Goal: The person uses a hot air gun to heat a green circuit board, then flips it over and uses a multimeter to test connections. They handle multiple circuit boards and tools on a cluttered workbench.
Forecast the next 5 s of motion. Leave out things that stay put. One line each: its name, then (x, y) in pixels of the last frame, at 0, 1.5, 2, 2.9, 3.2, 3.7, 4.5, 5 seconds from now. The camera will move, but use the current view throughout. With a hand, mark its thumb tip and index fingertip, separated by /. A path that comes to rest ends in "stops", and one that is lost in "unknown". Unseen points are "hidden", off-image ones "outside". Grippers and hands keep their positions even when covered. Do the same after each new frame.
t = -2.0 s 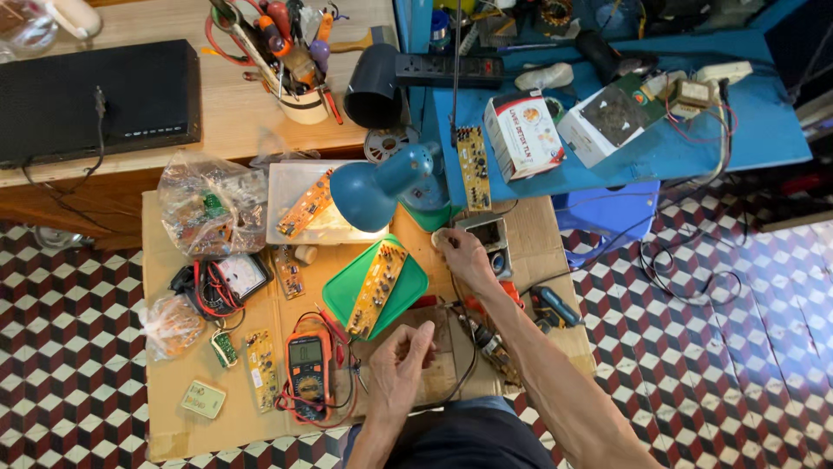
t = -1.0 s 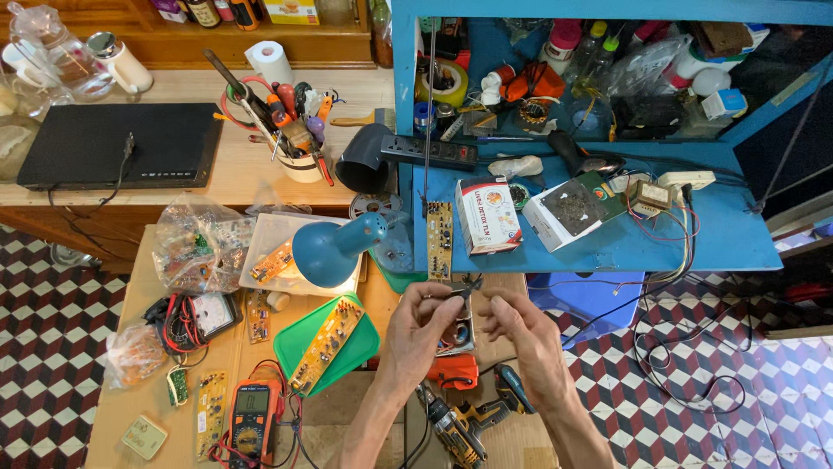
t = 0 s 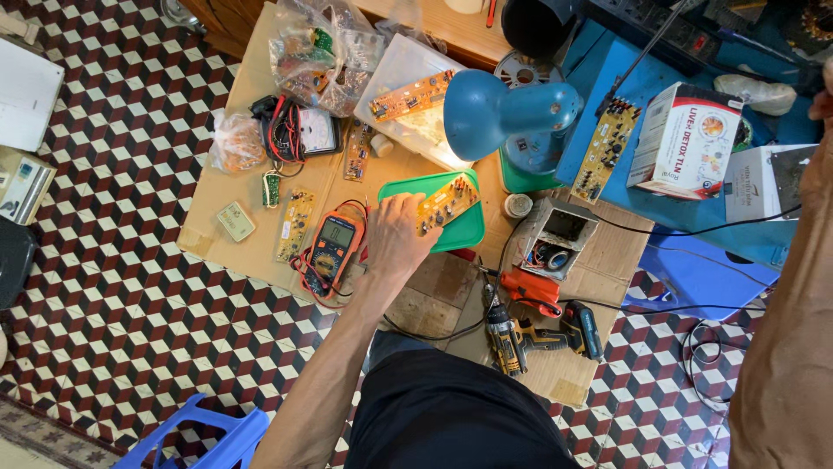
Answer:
black power cord with plug and alligator clips: (638, 231) (633, 221) (632, 221) (628, 227) (625, 226) stops
left hand: (438, 231)/(420, 195) (440, 225)/(430, 219) (439, 225)/(431, 219) (417, 219)/(412, 205) (416, 227)/(409, 207) (435, 239)/(415, 206) stops
right hand: (819, 77)/(812, 67) (701, 29)/(708, 26) (693, 34)/(701, 26) (704, 33)/(707, 25) (695, 26)/(697, 10) (690, 20)/(690, 19) (684, 40)/(687, 41) (689, 51)/(692, 50)

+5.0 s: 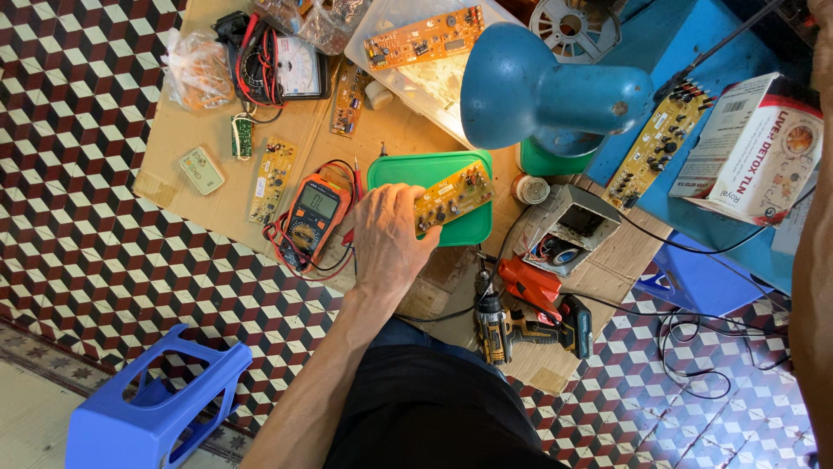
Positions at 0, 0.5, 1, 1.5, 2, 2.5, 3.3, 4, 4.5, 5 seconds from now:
long circuit board, orange top and green underside: (439, 203) (414, 208) (405, 174) (396, 175) (400, 177) (407, 189) (381, 161) (394, 127) (398, 136) (397, 138)
black power cord with plug and alligator clips: (644, 234) (638, 229) (637, 227) (600, 232) (558, 237) (510, 243) (414, 294) (411, 305) stops
left hand: (436, 227)/(418, 192) (414, 240)/(404, 210) (384, 179)/(407, 176) (375, 181)/(401, 182) (380, 185)/(403, 185) (383, 192)/(412, 190) (356, 158)/(401, 169) (368, 130)/(415, 137) (370, 139)/(420, 140) (372, 143)/(418, 143)
right hand: (795, 20)/(799, 17) (775, 22)/(782, 18) outside unknown

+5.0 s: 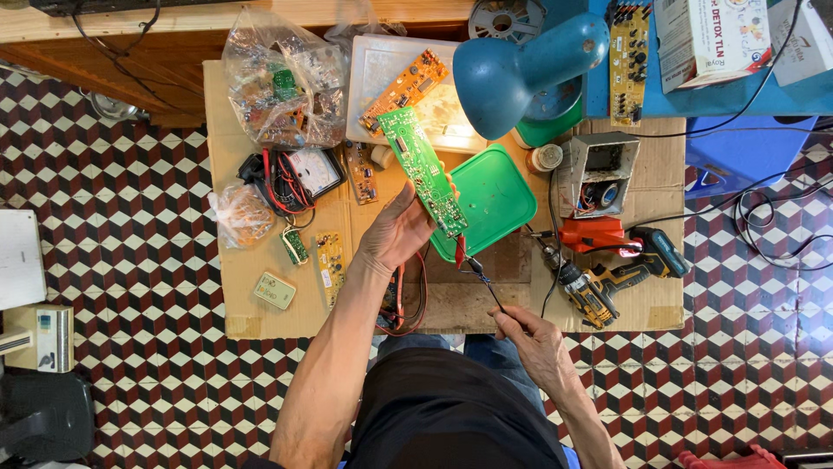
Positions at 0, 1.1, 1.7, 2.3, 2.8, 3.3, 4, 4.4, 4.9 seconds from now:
long circuit board, orange top and green underside: (423, 172) (441, 181) (460, 186) (466, 191) (471, 197) stops
black power cord with plug and alligator clips: (502, 310) (481, 317) (477, 326) (532, 297) (532, 297) (646, 145) (650, 143) (668, 130) (600, 188)
left hand: (407, 185)/(439, 168) (443, 191)/(443, 185) (475, 204)/(440, 185) (478, 205)/(449, 186) (554, 212)/(532, 187) (633, 209)/(623, 176) (612, 215)/(599, 183) (611, 222)/(603, 190) (477, 251)/(460, 238)
right hand: (502, 319)/(495, 311) (483, 325)/(480, 315) (471, 333)/(468, 319) (532, 269)/(531, 254) outside outside outside outside (580, 194)/(578, 202)

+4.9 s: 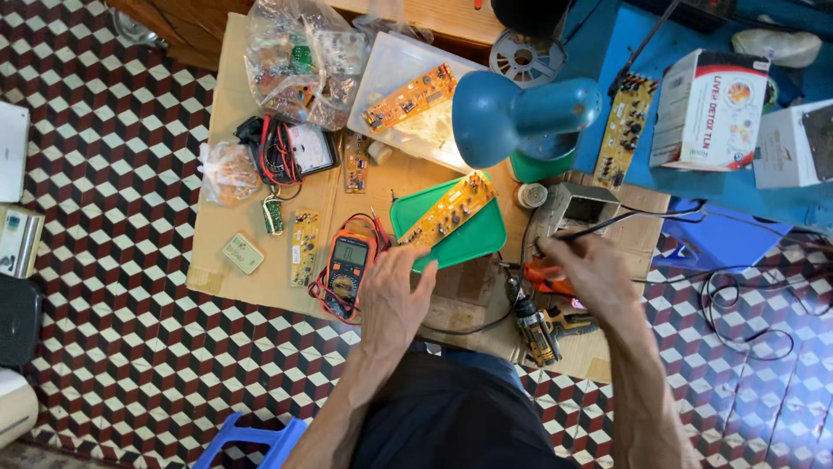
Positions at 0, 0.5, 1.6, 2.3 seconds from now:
long circuit board, orange top and green underside: (445, 215) (449, 213) (417, 211) (409, 206)
black power cord with plug and alligator clips: (573, 237) (512, 300) (508, 282) (508, 282)
left hand: (438, 268)/(426, 252) (445, 245)/(427, 207) (404, 238)/(420, 232) (399, 232)/(415, 227)
right hand: (547, 240)/(545, 246) (494, 322)/(505, 320) (451, 277)/(471, 237) (412, 296)/(437, 244)

